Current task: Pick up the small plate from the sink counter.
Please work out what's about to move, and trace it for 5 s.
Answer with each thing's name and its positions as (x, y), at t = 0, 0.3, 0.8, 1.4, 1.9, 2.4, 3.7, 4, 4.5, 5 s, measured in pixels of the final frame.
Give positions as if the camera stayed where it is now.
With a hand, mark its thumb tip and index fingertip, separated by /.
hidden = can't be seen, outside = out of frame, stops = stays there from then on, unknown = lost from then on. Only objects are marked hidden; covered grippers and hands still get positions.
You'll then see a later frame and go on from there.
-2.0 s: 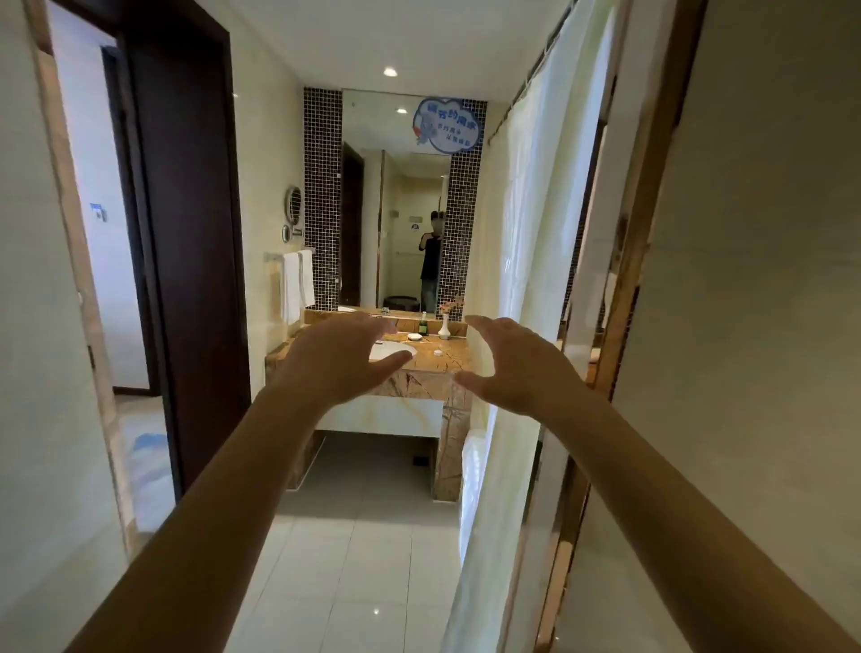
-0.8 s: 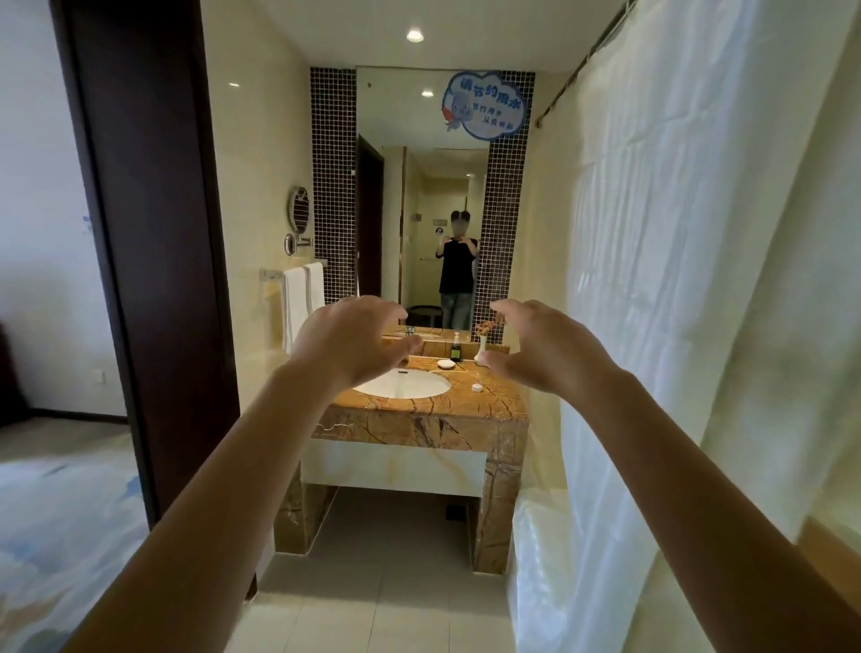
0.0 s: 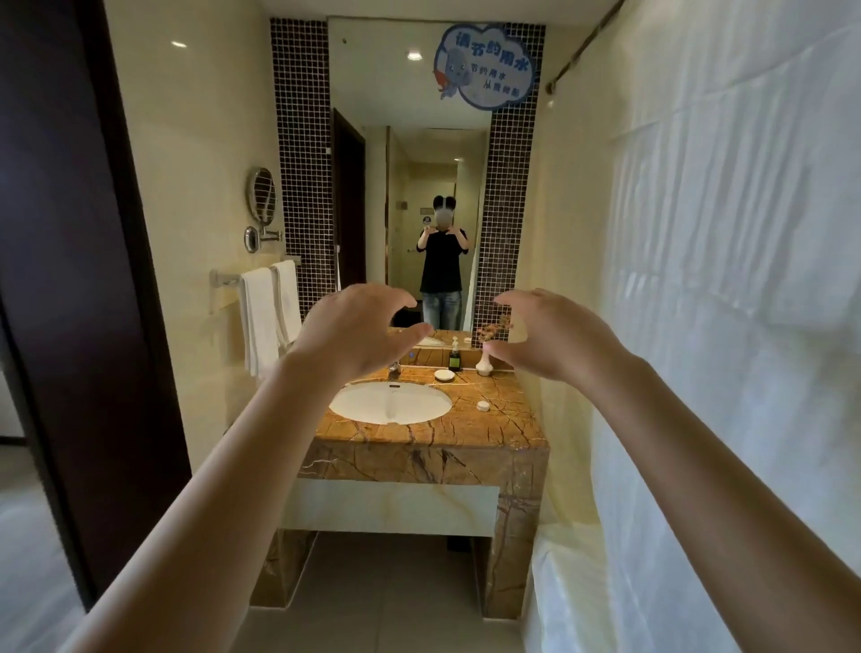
left hand: (430, 325)/(412, 298) (410, 292)/(399, 271) (414, 292)/(406, 278) (425, 268)/(418, 259) (418, 259)/(413, 252) (417, 262)/(413, 257) (429, 317)/(426, 318) (432, 349)/(429, 351) (433, 362)/(430, 363) (427, 361)/(425, 361)
right hand: (480, 342)/(494, 288) (449, 306)/(467, 262) (437, 300)/(449, 268) (443, 276)/(452, 255) (431, 269)/(440, 252) (430, 266)/(439, 254) (439, 319)/(446, 312) (445, 352)/(451, 346) (452, 374)/(459, 374) (454, 380)/(454, 382)

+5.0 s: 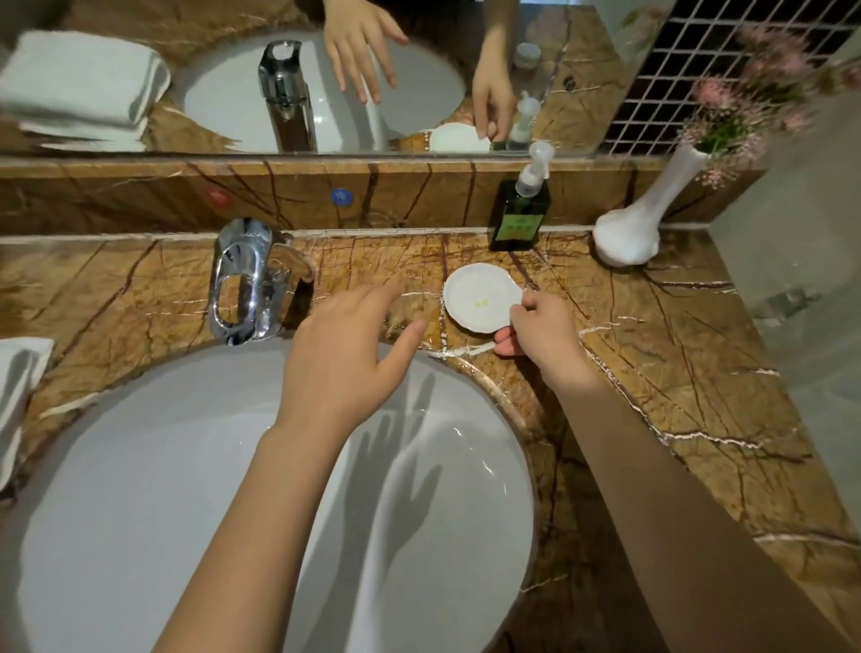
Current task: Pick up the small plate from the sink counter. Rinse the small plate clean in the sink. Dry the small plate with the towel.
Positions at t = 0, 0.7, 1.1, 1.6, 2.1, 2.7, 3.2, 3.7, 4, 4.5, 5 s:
small white shell-shaped plate: (482, 298) (391, 373) (299, 448) (239, 465) (235, 462) (82, 455) (87, 405) (67, 392) (41, 393) (15, 392) outside
small white hand towel: (17, 397) (17, 397) (17, 397) (17, 397) (17, 397) (17, 397) outside outside outside outside outside
left hand: (421, 317)/(407, 289) (262, 441)/(266, 396) (115, 542)/(136, 483) (48, 582)/(78, 513) (54, 550)/(86, 498) (27, 487)/(22, 442) outside outside outside outside outside
right hand: (520, 313)/(514, 301) (441, 383)/(426, 368) (345, 442)/(348, 414) (313, 465)/(303, 447) (280, 449)/(287, 426) (131, 435)/(120, 455) (143, 396)/(116, 418) (124, 392)/(99, 414) (69, 392)/(70, 413) (60, 387)/(47, 416) (47, 326)/(9, 351)

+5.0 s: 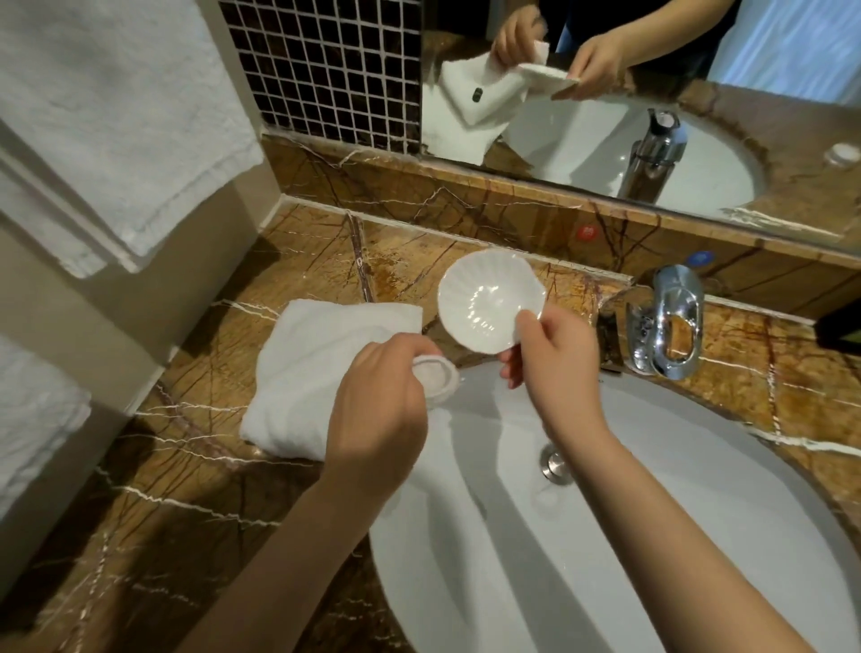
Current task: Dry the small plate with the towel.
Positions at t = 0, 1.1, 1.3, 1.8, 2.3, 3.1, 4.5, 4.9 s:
small white shell-shaped plate: (491, 300) (380, 325) (407, 342) (448, 368) (449, 346) (467, 379) (454, 346) (440, 375)
small white hand towel: (320, 377) (476, 407) (560, 417) (474, 433) (459, 428) (493, 455) (488, 424) (482, 430)
left hand: (410, 370)/(442, 362) (351, 329)/(365, 331) (382, 350)/(387, 344) (444, 380)/(462, 328) (440, 363)/(438, 325) (436, 344)/(458, 349) (436, 342)/(439, 320) (430, 351)/(448, 331)
right hand: (526, 316)/(502, 329) (547, 367)/(547, 367) (592, 357)/(597, 331) (466, 370)/(463, 354) (460, 379)/(460, 382) (498, 388)/(495, 381) (503, 355)/(490, 330) (494, 364)/(460, 344)

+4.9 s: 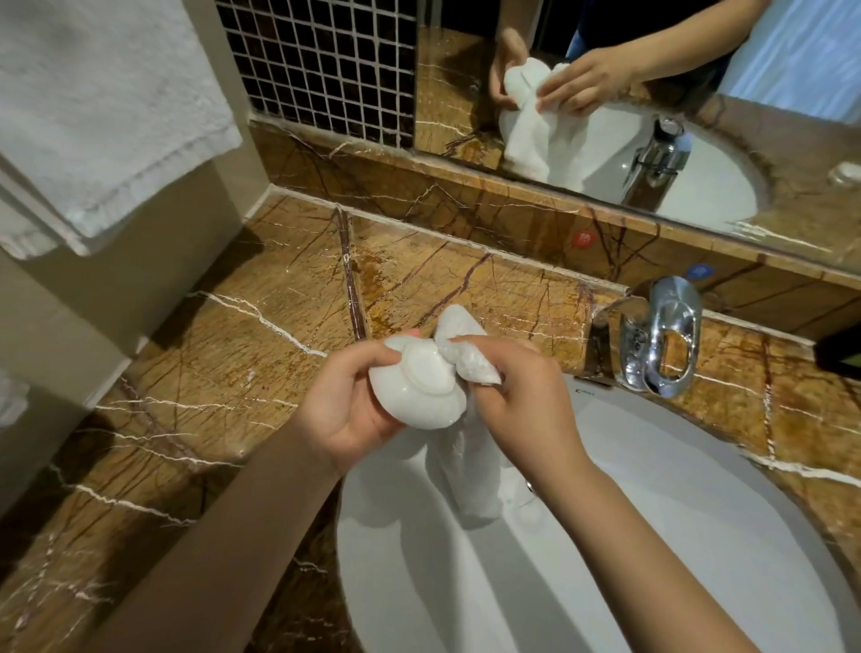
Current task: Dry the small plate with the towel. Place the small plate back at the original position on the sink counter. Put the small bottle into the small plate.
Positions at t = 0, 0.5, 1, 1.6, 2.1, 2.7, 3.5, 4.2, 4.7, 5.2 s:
small white shell-shaped plate: (418, 381) (425, 361) (416, 348) (311, 366) (296, 379) (409, 316) outside (784, 406) (813, 408) (835, 420)
small white hand towel: (467, 438) (468, 441) (463, 398) (462, 234) (327, 319) (302, 313) stops
left hand: (408, 355)/(430, 334) (404, 343)/(398, 325) (399, 336)/(388, 317) (306, 383)/(299, 354) (281, 431)/(298, 509) (392, 376)/(403, 299) outside (828, 448)/(850, 408) (815, 487)/(860, 454) outside
right hand: (477, 372)/(441, 349) (488, 363)/(459, 350) (474, 395)/(454, 354) (497, 107)/(489, 94) (367, 314)/(392, 307) (449, 328)/(432, 338) outside (816, 433)/(797, 418) (848, 426)/(850, 418) outside

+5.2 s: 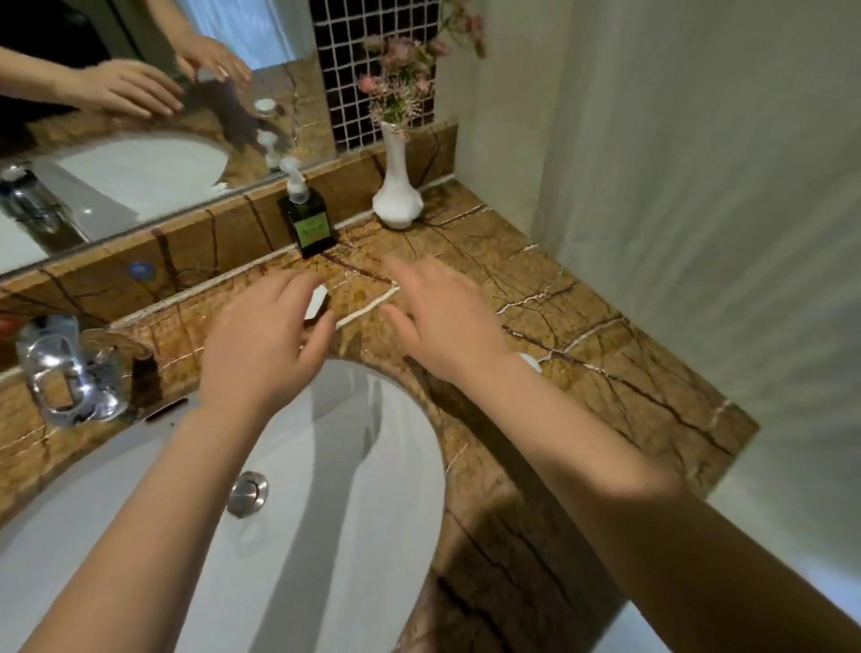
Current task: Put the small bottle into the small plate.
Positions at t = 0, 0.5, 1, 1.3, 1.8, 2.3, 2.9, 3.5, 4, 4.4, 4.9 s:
small round white container: (530, 362) (530, 362) (525, 373) (458, 348) (391, 333) (288, 285) (288, 288) (287, 292) (287, 296) stops
small round white container: hidden hidden hidden (514, 373) (473, 351) (383, 276) (329, 271) (276, 294) stops
left hand: (330, 310)/(320, 279) (559, 370)/(545, 335) (528, 382)/(543, 344) (465, 364)/(478, 322) (400, 343)/(404, 304) (293, 284)/(279, 267) (306, 291)/(280, 267) (228, 299)/(219, 279) (230, 272)/(216, 255) (216, 215)/(188, 199) outside
right hand: (384, 302)/(387, 256) (575, 348)/(583, 305) (570, 358)/(577, 320) (510, 380)/(509, 339) (472, 364)/(470, 343) (378, 284)/(369, 256) (326, 277)/(315, 256) (281, 304)/(265, 275) (265, 282)/(263, 240) (255, 221)/(254, 165) outside

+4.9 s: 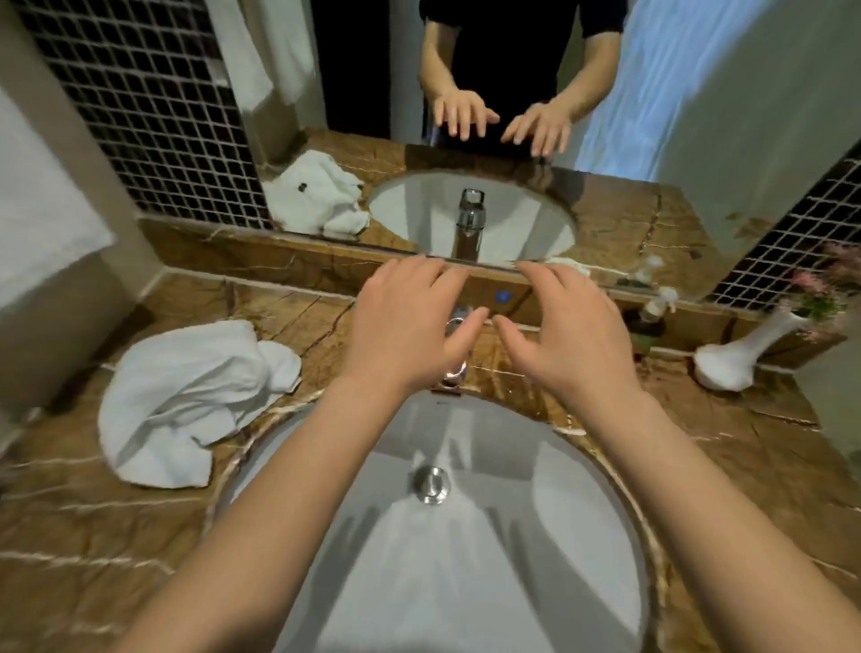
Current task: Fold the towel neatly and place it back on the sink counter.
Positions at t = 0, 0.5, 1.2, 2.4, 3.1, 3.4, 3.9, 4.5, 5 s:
small white hand towel: (188, 397) (188, 397) (234, 392) (254, 350) (251, 378) (236, 349) (252, 358) (244, 342) (238, 403)
left hand: (480, 307)/(457, 285) (137, 356)/(127, 341) (157, 374)/(177, 364) (164, 305)/(170, 313) (147, 369)/(159, 384) (114, 324)/(132, 333) (151, 327)/(149, 313) (195, 376)/(202, 346) (121, 421)/(166, 407)
right hand: (498, 317)/(521, 267) (197, 348)/(219, 294) (217, 370)/(251, 361) (228, 302)/(237, 293) (244, 378)/(251, 368) (234, 326)/(236, 312) (266, 325)/(289, 317) (193, 386)/(208, 337) (180, 461)/(185, 434)

